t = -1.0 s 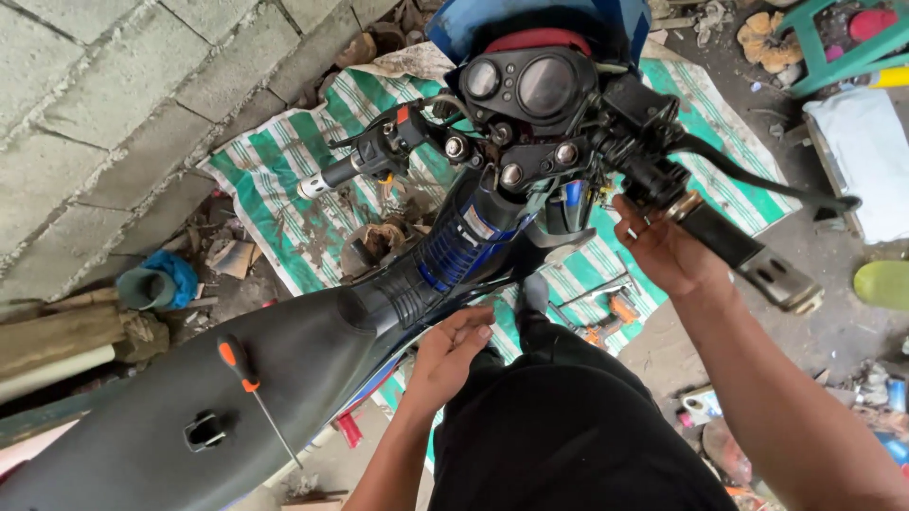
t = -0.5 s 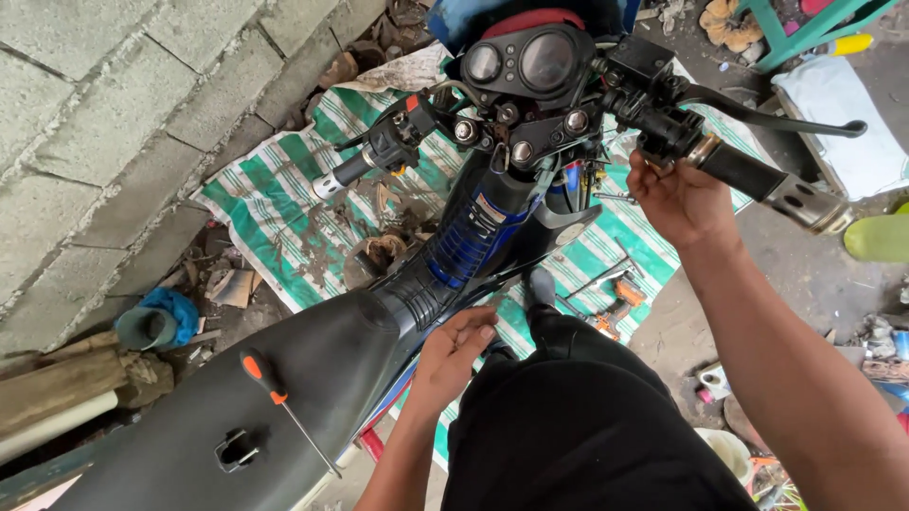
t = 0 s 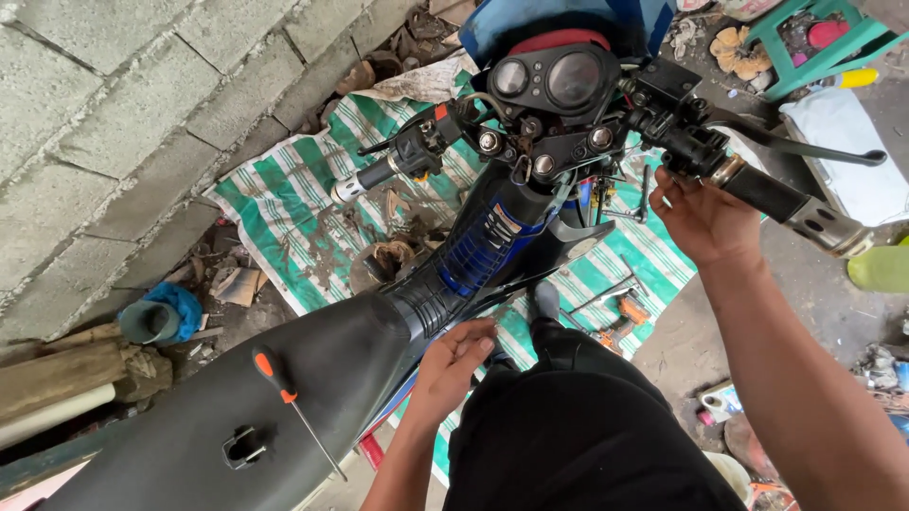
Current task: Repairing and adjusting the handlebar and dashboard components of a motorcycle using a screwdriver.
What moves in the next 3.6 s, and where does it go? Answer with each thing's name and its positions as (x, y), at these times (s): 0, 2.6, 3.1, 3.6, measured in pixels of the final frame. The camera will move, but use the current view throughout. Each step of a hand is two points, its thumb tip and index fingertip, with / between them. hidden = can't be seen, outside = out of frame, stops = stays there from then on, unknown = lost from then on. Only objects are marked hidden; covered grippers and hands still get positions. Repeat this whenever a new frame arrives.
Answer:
black plastic switch housing cover: (244, 449) (244, 449) (242, 427) (336, 335)
left hand: (487, 343)/(495, 325) (284, 466)/(240, 449) (256, 446)/(222, 409) (347, 367)/(319, 304)

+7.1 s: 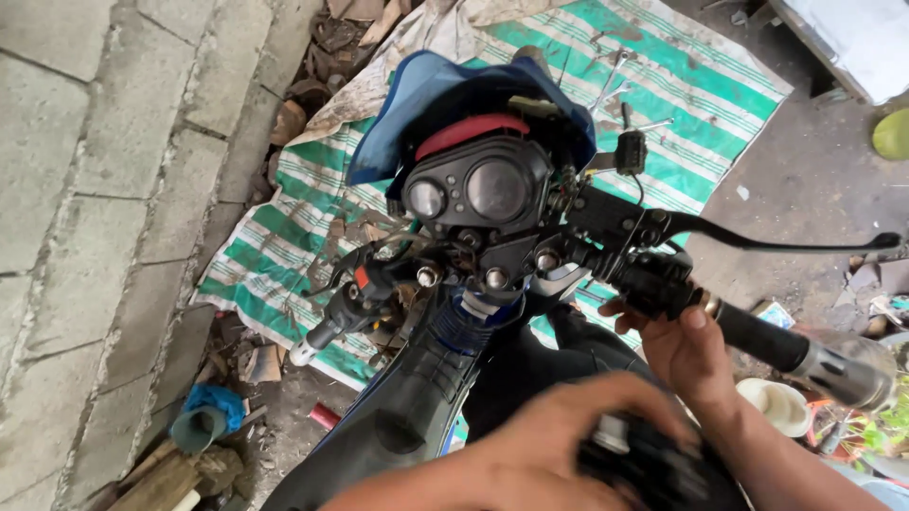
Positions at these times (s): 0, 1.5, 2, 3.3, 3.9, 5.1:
black plastic switch housing cover: (639, 461) (450, 262) (482, 256) (490, 247) (483, 239) (515, 328)
left hand: (590, 480)/(643, 409) (462, 278)/(438, 244) (494, 271)/(467, 227) (481, 224)/(476, 203) (482, 221)/(478, 201) (501, 317)/(481, 277)
right hand: (692, 311)/(644, 276) (688, 304)/(641, 291) (679, 303)/(629, 278) (652, 319)/(637, 273) (574, 354)/(561, 314) (551, 318)/(509, 306)

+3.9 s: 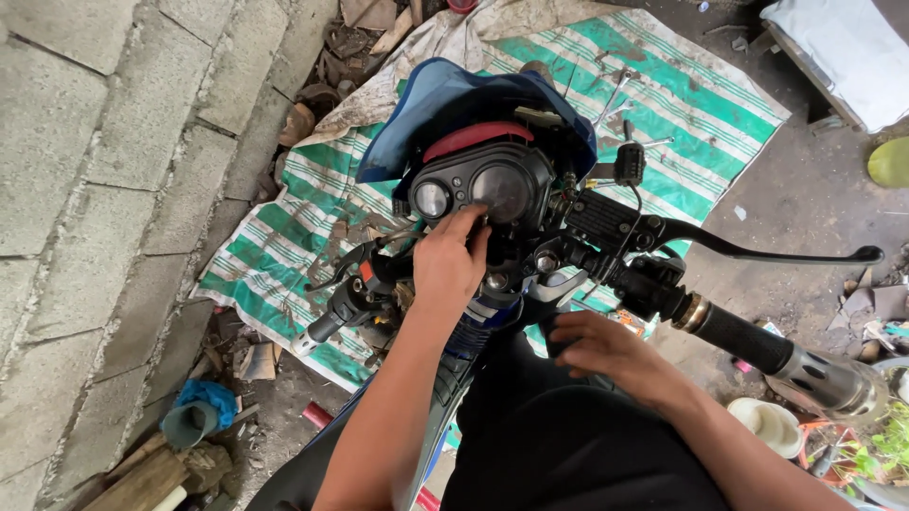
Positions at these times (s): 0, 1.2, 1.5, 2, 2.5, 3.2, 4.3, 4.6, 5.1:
black plastic switch housing cover: (486, 244) (514, 329) (515, 330) (523, 328) (531, 331) (535, 340) (528, 339) (529, 349) (532, 369)
left hand: (486, 227)/(483, 207) (501, 318)/(484, 278) (497, 312)/(484, 280) (506, 311)/(490, 281) (511, 319)/(503, 288) (511, 326)/(504, 301) (505, 335)/(494, 313) (476, 311)/(478, 300) (514, 338)/(518, 332)
right hand: (569, 358)/(558, 320) (549, 321)/(509, 309) (547, 316)/(503, 310) (556, 311)/(506, 311) (565, 312)/(512, 316) (572, 318)/(517, 323) (560, 319)/(509, 334) (560, 332)/(509, 339) (567, 340)/(519, 357)

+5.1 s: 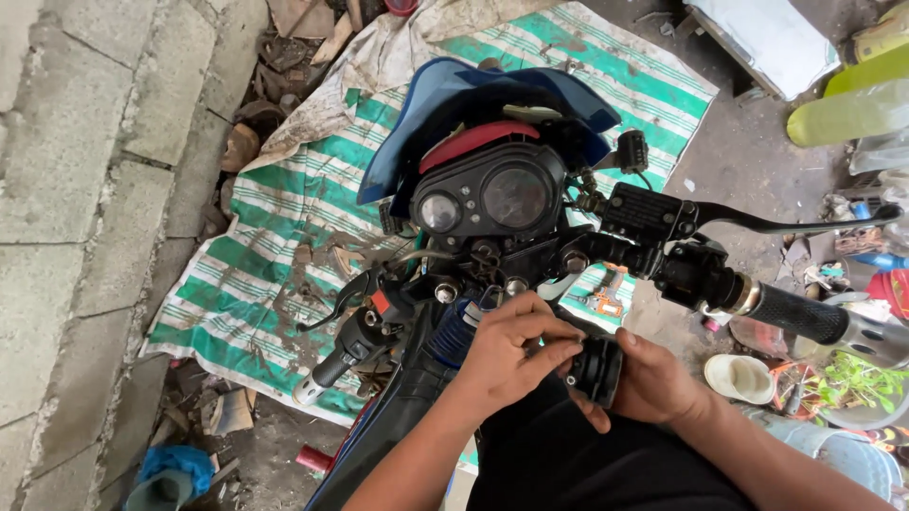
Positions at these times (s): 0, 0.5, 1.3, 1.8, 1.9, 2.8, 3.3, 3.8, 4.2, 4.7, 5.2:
black plastic switch housing cover: (595, 370) (607, 348) (653, 371) (722, 395) (737, 407) (709, 438) (667, 406) (705, 438) (767, 342) outside (726, 289)
left hand: (578, 342)/(581, 335) (603, 330)/(604, 312) (661, 351)/(664, 334) (743, 393)/(725, 363) (742, 396)/(752, 376) (727, 426)/(694, 420) (668, 379)/(653, 366) (600, 328)/(605, 302) (606, 305)/(643, 303) (619, 288)/(646, 301) (633, 293)/(639, 311)
right hand: (622, 333)/(566, 359) (630, 316)/(585, 359) (673, 332)/(624, 373) (729, 340)/(682, 387) (744, 349)/(685, 395) (722, 391)/(663, 428) (696, 361)/(632, 397) (722, 493)/(663, 371) (744, 377)/(793, 308) (851, 323)/outside (706, 320)/(747, 257)

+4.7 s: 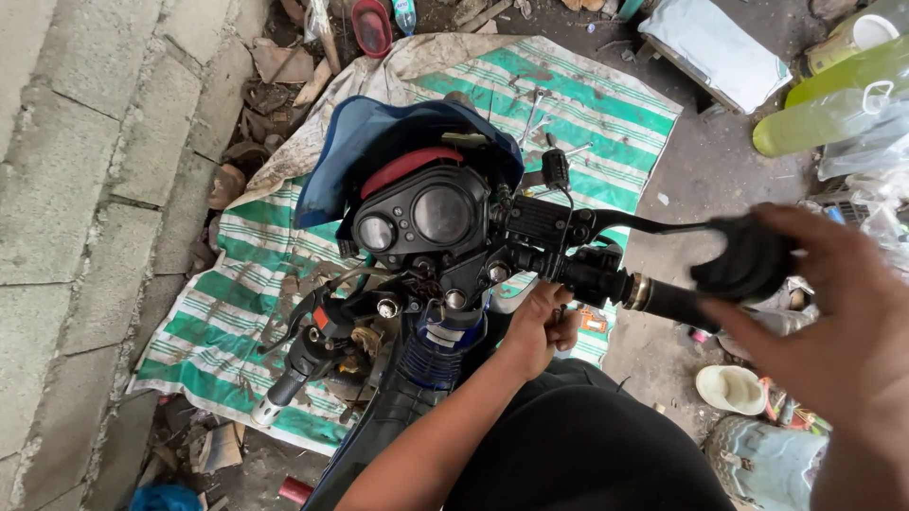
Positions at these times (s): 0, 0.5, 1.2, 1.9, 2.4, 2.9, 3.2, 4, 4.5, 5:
black plastic switch housing cover: (744, 258) (592, 283) (605, 290) (597, 277) (606, 282) (603, 277) (602, 275) (603, 239) (630, 209) (612, 269)
left hand: (533, 293)/(567, 304) (538, 295)/(556, 314) (570, 284)/(579, 300) (570, 278)/(590, 289) (564, 266)/(605, 280) (567, 256)/(607, 277) (565, 265)/(606, 285) (558, 257)/(614, 275) (554, 254)/(614, 287) (558, 255)/(626, 284)
right hand: (704, 308)/(760, 219) (581, 313)/(604, 252) (593, 331)/(622, 257) (711, 268)/(671, 236) (613, 277)/(589, 257) (624, 262)/(595, 253) (627, 253)/(602, 244) (636, 225)/(604, 225) (654, 214)/(618, 218) (645, 248)/(623, 244)

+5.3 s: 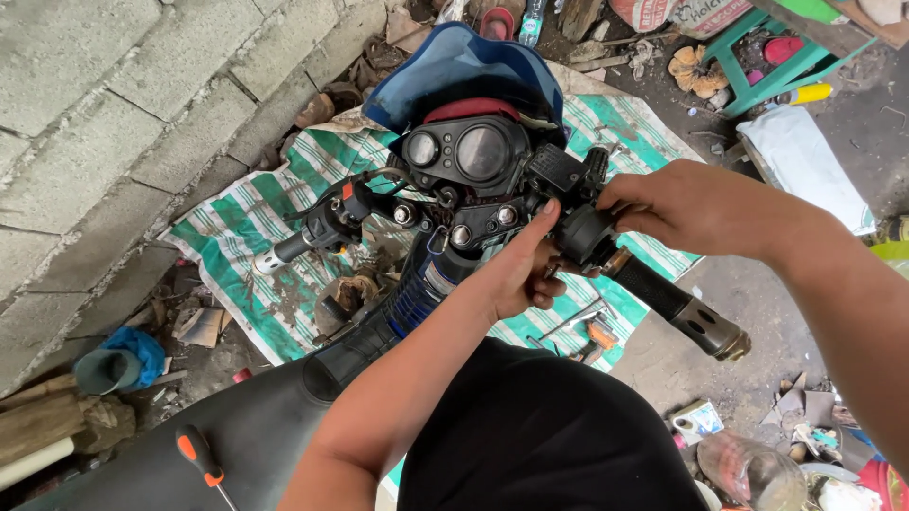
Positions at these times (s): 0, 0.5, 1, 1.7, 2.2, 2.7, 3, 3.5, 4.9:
black plastic switch housing cover: (584, 234) (588, 241) (591, 248) (591, 251) (592, 269) (592, 266) (593, 270) (593, 252) (584, 259)
left hand: (553, 197)/(599, 256) (572, 225)/(579, 254) (572, 236)/(590, 254) (570, 249)/(563, 272) (567, 297)/(543, 313) (572, 267)/(583, 274) (571, 279)/(574, 286) (570, 227)/(580, 246) (568, 250)/(527, 271)
right hand: (617, 223)/(604, 220) (612, 245)/(592, 223) (600, 255)/(589, 224) (575, 239)/(595, 221) (577, 265)/(602, 231) (574, 285)/(620, 249) (575, 274)/(609, 247) (574, 277)/(606, 248) (557, 281)/(610, 252)

